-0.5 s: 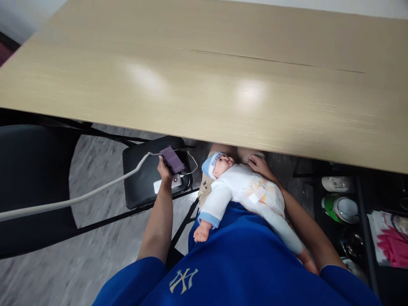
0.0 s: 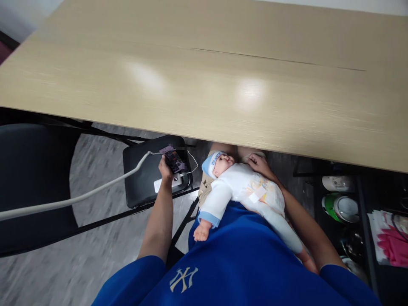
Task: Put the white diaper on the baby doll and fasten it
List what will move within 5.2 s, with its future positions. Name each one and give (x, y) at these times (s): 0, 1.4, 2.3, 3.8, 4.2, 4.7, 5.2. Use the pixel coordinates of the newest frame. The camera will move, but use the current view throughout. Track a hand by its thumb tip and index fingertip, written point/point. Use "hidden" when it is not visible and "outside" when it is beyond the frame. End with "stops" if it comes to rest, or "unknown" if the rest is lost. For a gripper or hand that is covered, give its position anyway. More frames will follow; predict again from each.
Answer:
left hand: (163, 153)/(169, 156) (174, 155)/(171, 158) (171, 154)/(171, 157) (167, 153)/(168, 159) (169, 154)/(169, 158) stops

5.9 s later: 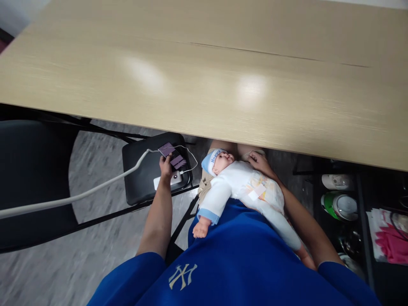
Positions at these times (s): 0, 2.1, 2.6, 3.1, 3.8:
right hand: (244, 155)/(251, 161) (244, 156)/(251, 161) (245, 156)/(250, 161) (249, 158)/(250, 163) (263, 161)/(261, 155)

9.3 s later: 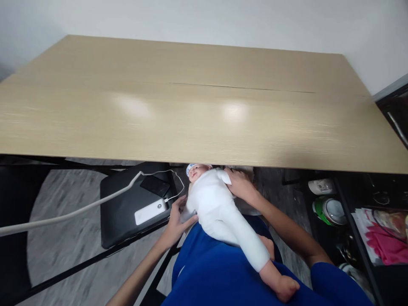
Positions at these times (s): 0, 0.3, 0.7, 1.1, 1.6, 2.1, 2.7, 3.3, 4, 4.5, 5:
baby doll in white outfit: (215, 206) (215, 211) (221, 236) (235, 207) (234, 144) (230, 120) (229, 85) (228, 76) (228, 75) stops
left hand: (198, 212)/(186, 197) (197, 223)/(195, 213) (188, 242)/(189, 228) (193, 202)/(194, 183) (204, 135)/(198, 128) (201, 113)/(192, 110) (206, 84)/(197, 80) (200, 82)/(192, 71) (193, 84)/(188, 72) (190, 93)/(181, 82) (221, 186)/(220, 187)
right hand: (224, 180)/(224, 175) (222, 183)/(222, 179) (236, 191)/(231, 182) (257, 170)/(252, 162) (265, 142)/(266, 137) (270, 125)/(273, 121) (256, 90)/(264, 86) unknown

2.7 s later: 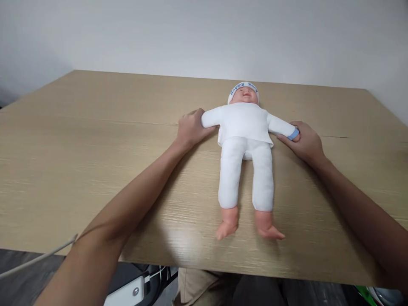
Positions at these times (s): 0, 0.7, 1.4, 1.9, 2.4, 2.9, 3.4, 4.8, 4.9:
baby doll in white outfit: (245, 132) (245, 121) (244, 119) (248, 122) stops
white diaper: outside outside outside outside outside outside outside (263, 290) (255, 290)
left hand: (216, 127)/(205, 121) (208, 125)/(200, 112) (200, 125)/(195, 112) (195, 139)/(186, 125) (233, 286)/(230, 277) outside outside (231, 240)/(239, 222) (225, 198)/(243, 180)

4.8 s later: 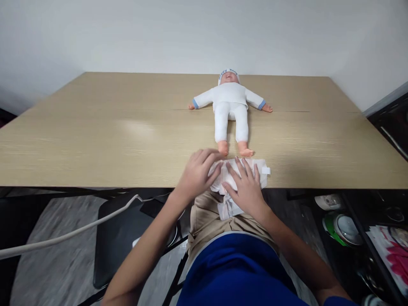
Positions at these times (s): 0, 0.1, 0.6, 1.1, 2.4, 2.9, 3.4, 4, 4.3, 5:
baby doll in white outfit: (230, 101) (230, 101) (230, 101) (230, 100) (239, 91) (238, 90) (227, 97) (227, 98) (226, 94) (225, 95)
white diaper: (237, 183) (233, 183) (229, 180) (229, 176) hidden hidden hidden (228, 137) stops
left hand: (220, 165)/(224, 157) (217, 151)/(228, 139) (227, 150)/(249, 142) (243, 138)/(249, 139) (241, 99)/(249, 93) (245, 97)/(248, 87) (240, 125)/(247, 125) (236, 136)/(244, 137) (236, 115)/(243, 106) (236, 113)/(238, 100)

